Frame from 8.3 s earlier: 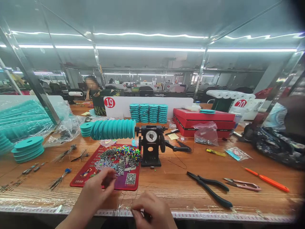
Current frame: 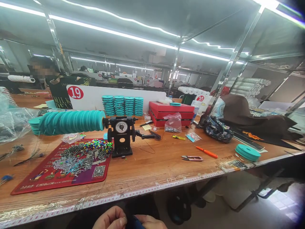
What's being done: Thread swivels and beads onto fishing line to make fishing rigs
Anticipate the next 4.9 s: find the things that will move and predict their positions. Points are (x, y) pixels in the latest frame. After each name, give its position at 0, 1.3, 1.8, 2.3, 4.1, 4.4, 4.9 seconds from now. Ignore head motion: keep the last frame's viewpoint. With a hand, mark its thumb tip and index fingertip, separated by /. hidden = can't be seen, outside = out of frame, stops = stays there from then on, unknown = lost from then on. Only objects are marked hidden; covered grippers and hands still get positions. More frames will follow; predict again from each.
black-handled pliers: hidden (145, 181) (137, 199) (126, 224) (164, 163) stops
fishing line rig with swivels and beads: hidden (126, 205) (114, 224) outside (117, 165) (114, 166) (117, 165)

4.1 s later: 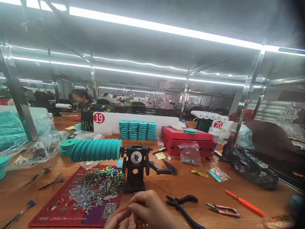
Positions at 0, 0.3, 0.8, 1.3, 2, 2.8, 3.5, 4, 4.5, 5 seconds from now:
pink thread snips: (224, 210) (224, 210) (224, 210) (224, 210) (217, 203) (210, 220) (204, 220) (213, 205) (210, 199) (210, 199)
fishing line rig with swivels and beads: (130, 209) (125, 208) (129, 206) (156, 208) (193, 210) (204, 216) (198, 215) (192, 208) (154, 198) (119, 216)
right hand: (132, 208)/(129, 217) (130, 218)/outside (133, 223)/outside (204, 213)/(197, 209) (228, 218)/(220, 211) (215, 227)/outside (211, 224)/outside (220, 210)/(224, 228) (139, 209)/(135, 205) (120, 210)/(120, 220)

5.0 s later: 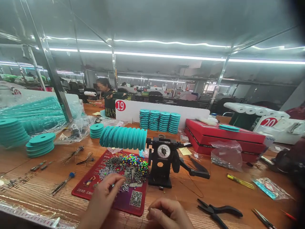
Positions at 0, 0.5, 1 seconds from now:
fishing line rig with swivels and beads: (148, 212) (154, 204) (150, 206)
left hand: (125, 180)/(127, 184) (119, 179)/(119, 180) (117, 176)/(119, 178)
right hand: (150, 208)/(149, 216) (155, 203)/(152, 210) (152, 205)/(146, 212)

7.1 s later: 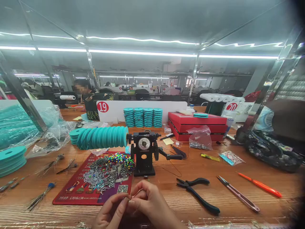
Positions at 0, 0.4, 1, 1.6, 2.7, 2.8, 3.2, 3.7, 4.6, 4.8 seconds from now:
fishing line rig with swivels and beads: (130, 198) (127, 201) (128, 197) (127, 196) (126, 193) (126, 192) (127, 194) (128, 194) (138, 197) (135, 198)
right hand: (129, 204)/(132, 196) (127, 202)/(127, 207) (131, 198)/(128, 202) (130, 198)/(127, 201) (129, 195)/(127, 198) (129, 194)/(127, 198) (128, 196)/(125, 199) (130, 196)/(129, 194) (139, 206)/(136, 194) (138, 206)/(133, 203)

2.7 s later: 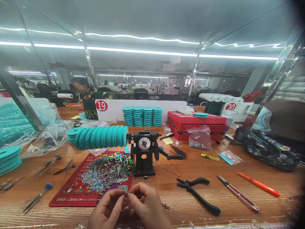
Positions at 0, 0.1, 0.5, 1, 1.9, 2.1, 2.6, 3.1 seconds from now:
fishing line rig with swivels and beads: (127, 194) (127, 193) (127, 195) (128, 195) (139, 198) (136, 199) (135, 203) (134, 204)
right hand: (129, 196)/(127, 200) (130, 195)/(128, 199) (129, 197)/(125, 200) (131, 197)/(129, 195) (139, 208)/(137, 195) (139, 208)/(134, 204) (142, 209)/(137, 207) (142, 210)/(136, 208)

